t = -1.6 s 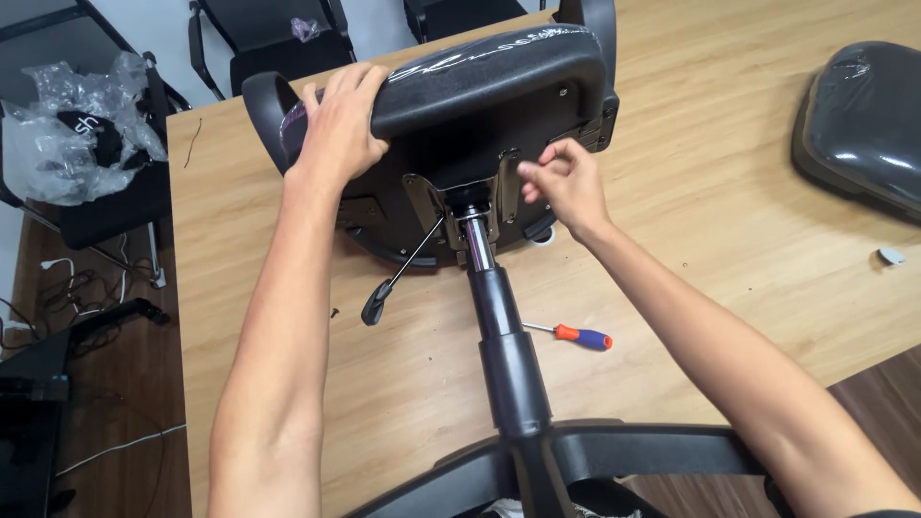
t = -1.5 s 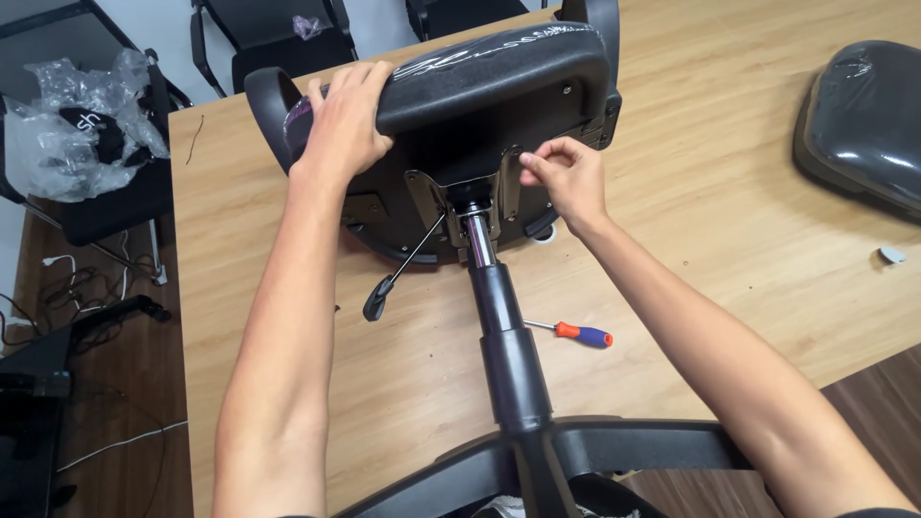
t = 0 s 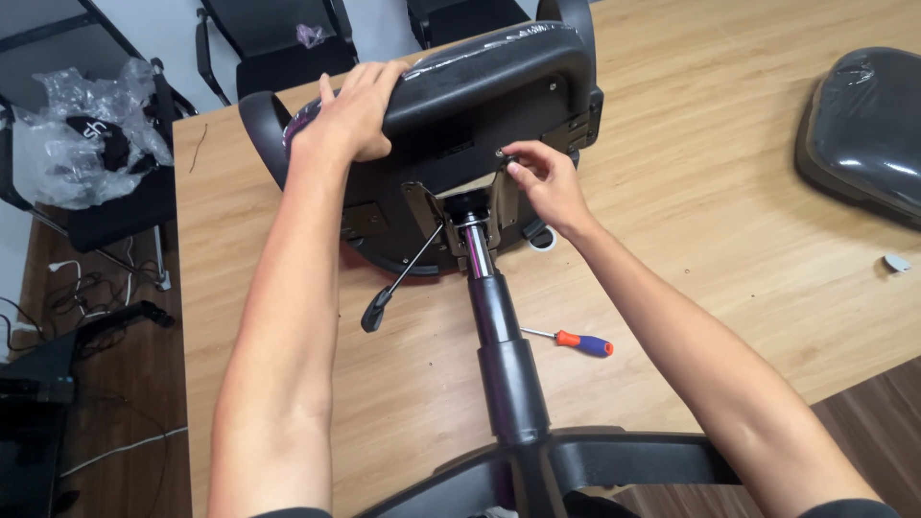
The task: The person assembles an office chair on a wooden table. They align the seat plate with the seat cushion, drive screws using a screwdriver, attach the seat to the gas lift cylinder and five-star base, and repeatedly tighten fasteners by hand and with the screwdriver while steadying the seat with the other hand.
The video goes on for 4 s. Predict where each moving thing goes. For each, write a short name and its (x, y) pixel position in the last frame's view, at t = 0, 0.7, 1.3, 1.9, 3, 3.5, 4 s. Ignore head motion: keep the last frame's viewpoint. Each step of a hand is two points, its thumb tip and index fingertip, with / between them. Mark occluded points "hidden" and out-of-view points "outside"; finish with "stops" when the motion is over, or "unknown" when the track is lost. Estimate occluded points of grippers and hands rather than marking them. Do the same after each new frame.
black chair seat with armrests: (446, 132) (441, 138) (443, 138) (431, 146) (434, 129) (435, 131) (444, 127)
orange and blue screwdriver: (570, 340) (570, 340) (570, 340) (570, 340) (566, 219) (547, 223) (544, 221)
left hand: (373, 145)/(408, 62) (368, 151)/(404, 71) (426, 130)/(434, 42) (422, 143)/(436, 57) (420, 105)/(441, 22) (431, 99)/(459, 17) (436, 94)/(446, 75)
right hand: (508, 166)/(502, 153) (572, 80)/(597, 6) (572, 107)/(576, 44) (541, 336)/(541, 308) (556, 224)/(571, 252) (538, 227)/(552, 258) (534, 223)/(550, 256)

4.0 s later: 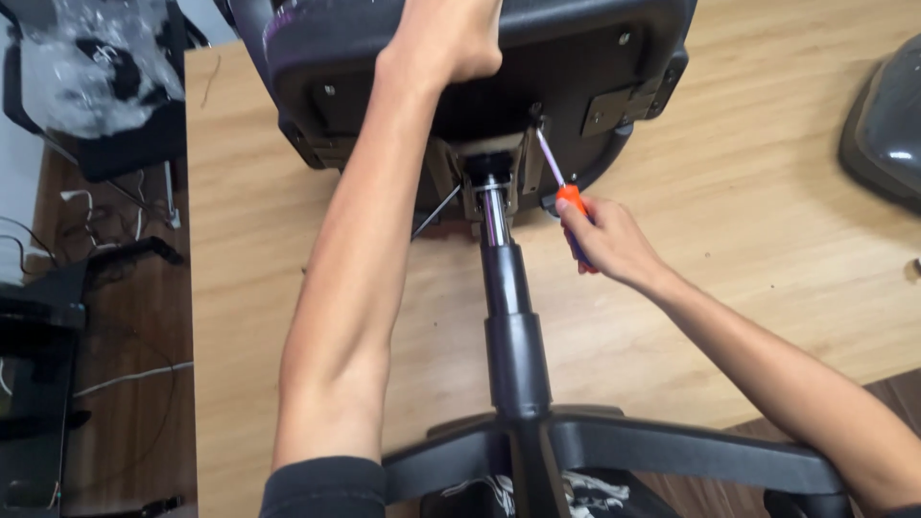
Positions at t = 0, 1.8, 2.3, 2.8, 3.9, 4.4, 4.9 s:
black chair seat with armrests: (472, 83) (481, 89) (479, 109) (482, 107) (483, 114) stops
orange and blue screwdriver: (570, 199) (603, 185) (634, 168) (644, 179) (590, 292) (586, 336) (586, 336)
small black screw: (538, 121) (538, 121) (538, 121) (538, 121) hidden hidden (549, 136)
left hand: (466, 44)/(480, 23) (477, 53)/(507, 6) (478, 83)/outside (523, 116)/outside (536, 132)/(560, 15) (537, 134)/(563, 15) (516, 126)/(556, 8)
right hand: (559, 200)/(572, 237) (588, 190)/(605, 217) (604, 179)/(620, 184) (606, 178)/(613, 203) (588, 296)/(595, 287) (562, 251)/(566, 251) (542, 136)/(551, 128)

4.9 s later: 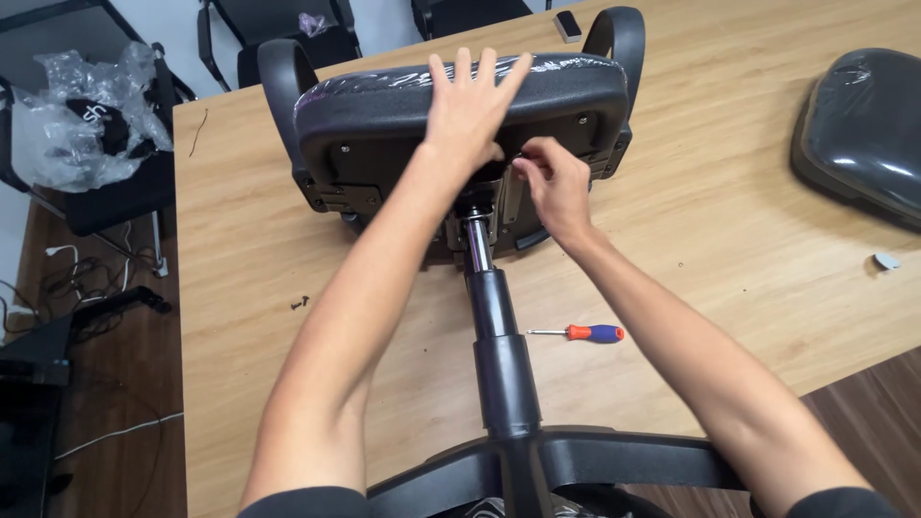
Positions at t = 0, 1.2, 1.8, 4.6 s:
black chair seat with armrests: (465, 144) (458, 116) (457, 125) (463, 125)
left hand: (493, 153)/(520, 49) (461, 96)/(510, 13) (463, 99)/(518, 31) (472, 91)/(499, 62)

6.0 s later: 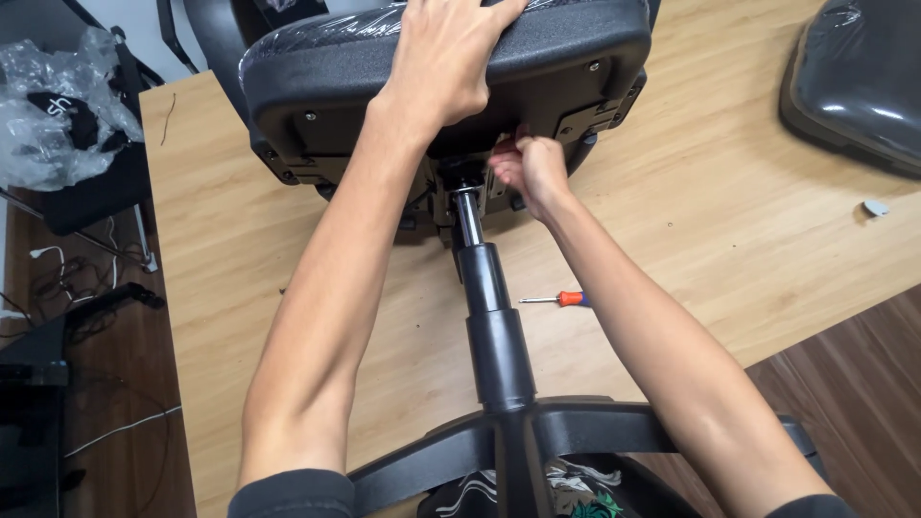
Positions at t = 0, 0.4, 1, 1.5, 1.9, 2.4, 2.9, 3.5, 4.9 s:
right hand: (523, 130)/(502, 149) (515, 147)/(536, 136) (518, 124)/(520, 143) (521, 133)/(527, 134) (518, 138)/(516, 133) (515, 138)/(519, 127) (529, 133)/(520, 122) (520, 138)/(533, 125) (515, 126)/(513, 127)

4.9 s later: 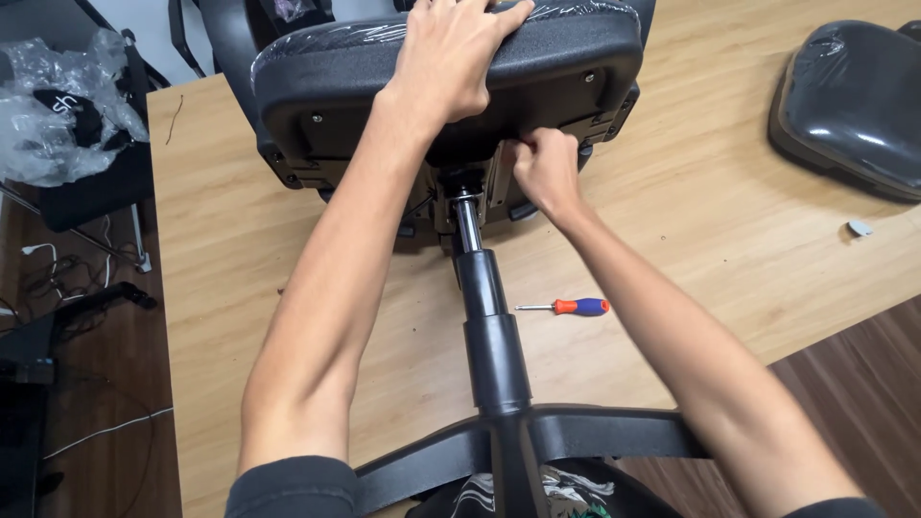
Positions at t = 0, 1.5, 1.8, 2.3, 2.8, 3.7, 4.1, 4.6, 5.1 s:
black chair seat with armrests: (450, 101) (450, 104) (450, 103) (449, 112) (456, 123) (455, 125) (454, 127) (430, 134) (427, 125)
left hand: (466, 82)/(523, 2) (468, 74)/(522, 13) (462, 76)/(526, 3) (469, 78)/(524, 6) (464, 73)/(484, 25) unknown
right hand: (518, 140)/(516, 141) (520, 145)/(514, 159) (508, 149)/(522, 145) (567, 77)/(580, 82) (513, 98)/outside unknown

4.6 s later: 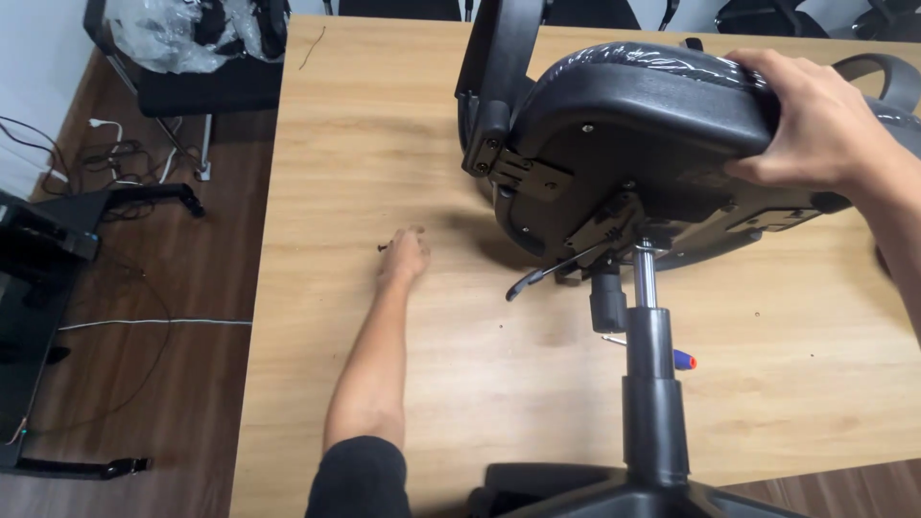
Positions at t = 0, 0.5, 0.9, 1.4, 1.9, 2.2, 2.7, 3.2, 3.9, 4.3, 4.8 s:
black chair seat with armrests: (662, 151) (678, 142) (688, 150) (704, 158) (710, 160) (716, 165) (715, 166) (712, 166) (719, 170) stops
small black screw: (420, 230) (416, 253) (551, 232) (617, 215) (615, 204) (621, 203) (627, 201) (634, 202) (638, 210) (642, 200) (644, 204)
left hand: (423, 247)/(419, 229) (417, 258)/(418, 253) (544, 237)/(543, 225) (622, 214)/(612, 210) (609, 206)/(611, 197) (616, 202)/(610, 195) (633, 204)/(616, 195) (642, 198)/(623, 196) (634, 203)/(634, 214) (637, 203)/(628, 218) (635, 197)/(652, 203)
right hand: (740, 165)/(741, 52) (739, 151)/(746, 33) (735, 163)/(732, 36) (734, 173)/(732, 47) (738, 170)/(729, 48) (745, 171)/(724, 57) (745, 173)/(724, 56) (740, 171)/(721, 57) (746, 176)/(727, 62) stops

